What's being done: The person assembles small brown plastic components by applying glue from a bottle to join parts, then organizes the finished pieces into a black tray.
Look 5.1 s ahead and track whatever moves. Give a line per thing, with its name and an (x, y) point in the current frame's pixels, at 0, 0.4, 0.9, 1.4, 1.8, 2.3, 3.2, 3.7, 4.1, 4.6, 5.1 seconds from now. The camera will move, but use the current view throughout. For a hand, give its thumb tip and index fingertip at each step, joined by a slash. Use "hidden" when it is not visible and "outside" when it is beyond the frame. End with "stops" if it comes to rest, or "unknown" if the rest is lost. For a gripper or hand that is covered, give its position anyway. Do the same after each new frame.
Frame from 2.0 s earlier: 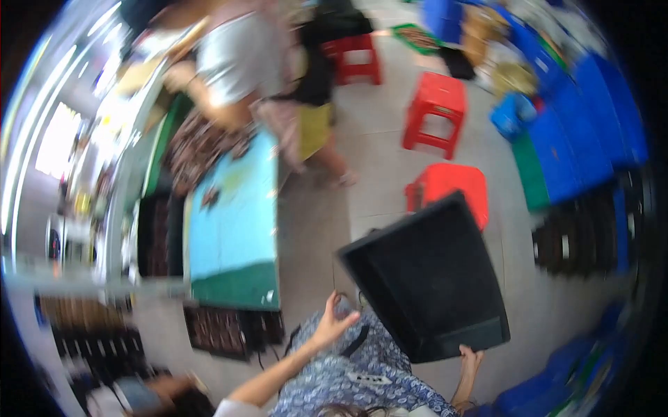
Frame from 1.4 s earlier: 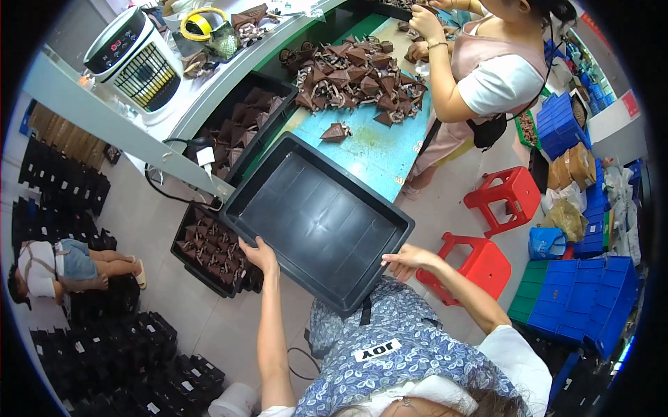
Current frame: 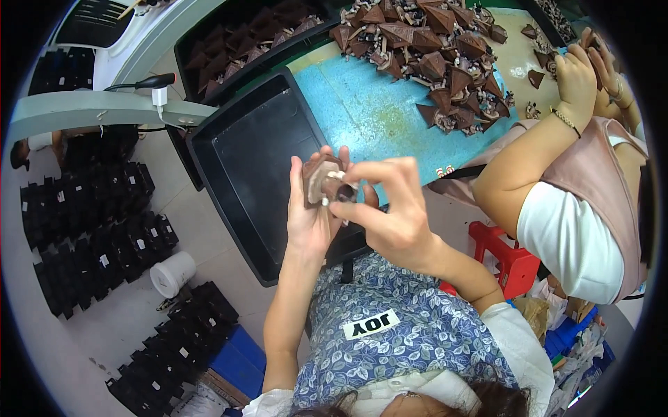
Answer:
black plastic tray: (273, 177) (273, 177) (282, 175) (303, 160) stops
brown pyramid-headed figurine: (327, 182) (290, 212) (237, 146) (240, 130) stops
brown pyramid-headed figurine: hidden hidden hidden (408, 62) (378, 104) (312, 164) (290, 176) (264, 159) stops
brown pyramid-headed figurine: hidden hidden hidden hidden (368, 96) (368, 96) (368, 96) (368, 96) (374, 98) (300, 151) (288, 179)
left hand: (289, 157)/(313, 157) (274, 172)/(278, 175) (226, 123)/(228, 131) (303, 157)/(282, 141) (364, 155)/(354, 137) (289, 148)/(311, 138) (282, 154)/(288, 154) (272, 137)/(265, 131) (268, 142)/(264, 133) (265, 124)/(296, 128) (257, 152)/(279, 156)
right hand: (354, 201)/(344, 180) (301, 245)/(302, 220) (349, 178)/(357, 158) (386, 76)/(412, 60) (368, 121)/(380, 95) (338, 197)/(338, 170) (298, 192)/(305, 174) (284, 167)/(295, 151) (371, 94)/(389, 100) (333, 174)/(343, 157) (293, 202)/(285, 193)

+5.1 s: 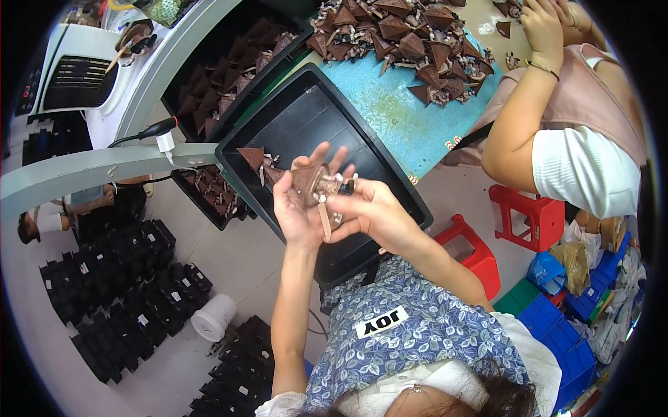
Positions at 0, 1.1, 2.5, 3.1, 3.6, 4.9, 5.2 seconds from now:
brown pyramid-headed figurine: (318, 186) (327, 213) (314, 208) (333, 215) (341, 225) (284, 229) (275, 204)
left hand: (280, 169)/(303, 167) (309, 189)/(325, 191) (298, 192)/(302, 182) (316, 197)/(329, 188) (319, 206)/(343, 202) (260, 219)/(274, 211) (245, 192)/(267, 183)
right hand: (330, 206)/(318, 200) (337, 222)/(336, 210) (331, 216)/(329, 203) (345, 233)/(344, 213) (347, 255)/(334, 242) outside outside

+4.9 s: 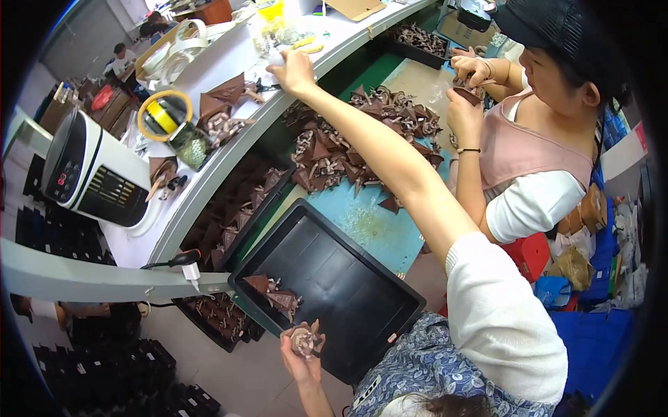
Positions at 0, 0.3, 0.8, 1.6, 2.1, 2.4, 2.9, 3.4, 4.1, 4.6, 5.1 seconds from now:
brown pyramid-headed figurine: (306, 340) (301, 319) (309, 353) (316, 373) (311, 369) (310, 353) (303, 335) (295, 339) (327, 318) (350, 327) (332, 353)
white glue bottle: (277, 58) (308, 100) (371, 318) (360, 353) (363, 348) (389, 298) (317, 219) (277, 55) (272, 73) hidden hidden
left hand: (283, 335)/(293, 327) (272, 313)/(288, 304) (290, 321)/(316, 318) (311, 333)/(329, 330) (305, 331)/(326, 329) (300, 325)/(310, 313) (290, 317)/(292, 301) (277, 331)/(278, 314) (300, 308)/(303, 290) (316, 311)/(329, 291) (310, 328)/(315, 313)
right hand: (265, 68)/(280, 59) (296, 113)/(301, 103) (388, 313)/(382, 289) (384, 336)/(383, 310) (385, 330)/(384, 307) (421, 261)/(408, 254) (331, 201)/(322, 180) (268, 62)/(276, 49) (334, 228)/(330, 206) (379, 260)/(370, 247) (376, 303)/(371, 291)

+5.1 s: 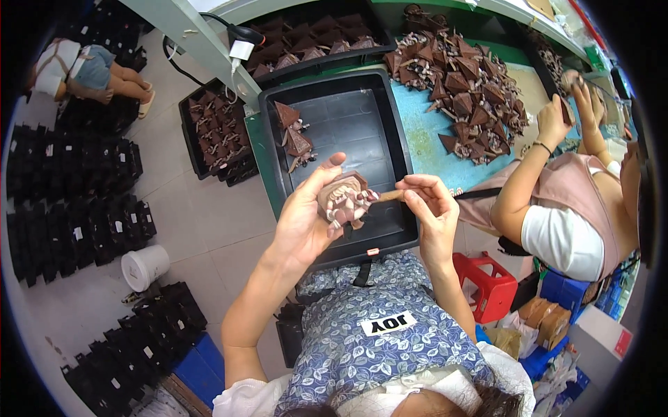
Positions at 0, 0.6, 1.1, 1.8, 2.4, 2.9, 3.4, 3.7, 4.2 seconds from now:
brown pyramid-headed figurine: (345, 200) (331, 191) (354, 214) (370, 209) (314, 172) stops
brown pyramid-headed figurine: hidden hidden hidden hidden hidden (454, 127) (457, 117) (428, 122) (400, 154)
left hand: (329, 166)/(343, 157) (321, 163)/(333, 162) (344, 179)/(361, 175) (359, 176)/(386, 179) (326, 182)/(318, 156) (334, 184)/(326, 150) (433, 134)/(422, 106) (432, 141)/(421, 107) (404, 160)/(397, 116)
right hand: (406, 192)/(407, 178) (392, 210)/(398, 195) (356, 248)/(385, 177) (365, 242)/(398, 170) (390, 219)/(407, 189) (435, 150)/(460, 138) (450, 116)/(470, 110) (425, 130)/(444, 115) (426, 154)/(422, 149)

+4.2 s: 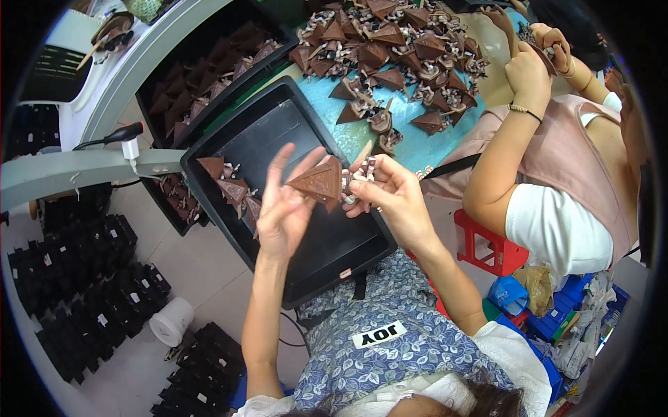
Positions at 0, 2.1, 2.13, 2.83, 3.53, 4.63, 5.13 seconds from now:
brown pyramid-headed figurine: (329, 181) (304, 182) (304, 182) (338, 208) (356, 231) (337, 207) (332, 211)
left hand: (322, 204)/(304, 146) (257, 161)/(293, 164) (256, 159)/(292, 162) (290, 150)/(308, 175) (297, 163)/(328, 194) (311, 161)/(338, 174) (299, 169)/(331, 177)
right hand: (351, 181)/(349, 169) (334, 164)/(317, 185) (332, 163)/(318, 185) (364, 195)/(349, 224) (389, 220)/(361, 230) (341, 225)/(346, 209) (340, 232)/(340, 227)

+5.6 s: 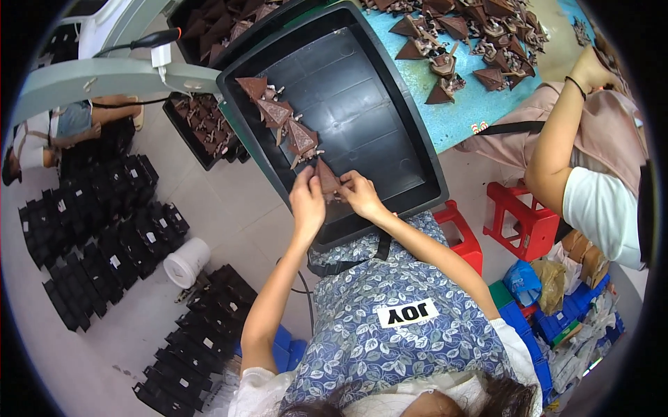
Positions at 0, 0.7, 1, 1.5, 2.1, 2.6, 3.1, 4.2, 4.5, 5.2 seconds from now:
brown pyramid-headed figurine: (329, 181) (318, 167) (321, 163) (321, 163) (321, 163) (321, 163) (321, 163) (321, 163) (321, 163) hidden
brown pyramid-headed figurine: (443, 91) (443, 91) (445, 102) (375, 165) (355, 180) (335, 199) (333, 205) hidden hidden hidden
brown pyramid-headed figurine: (443, 65) (443, 65) (443, 65) (443, 65) (443, 65) (443, 65) (443, 65) (404, 110) (388, 118) (386, 138)
left hand: (315, 174)/(312, 169) (323, 194)/(326, 170) (348, 186)/(341, 164) (332, 131)/(362, 127) (335, 133)/(355, 142) (314, 194)/(313, 180) (313, 125)/(305, 115) (341, 86)/(377, 78) (347, 95)/(379, 94) (346, 98)/(369, 114)
right hand: (337, 190)/(341, 176) (441, 99)/(470, 93) (437, 97)/(460, 89) (399, 191)/(403, 163) (375, 217)/(386, 188) (351, 214)/(349, 194) (330, 214)/(340, 194) (409, 126)/(396, 119) (393, 154)/(399, 127) (372, 184)/(387, 158)

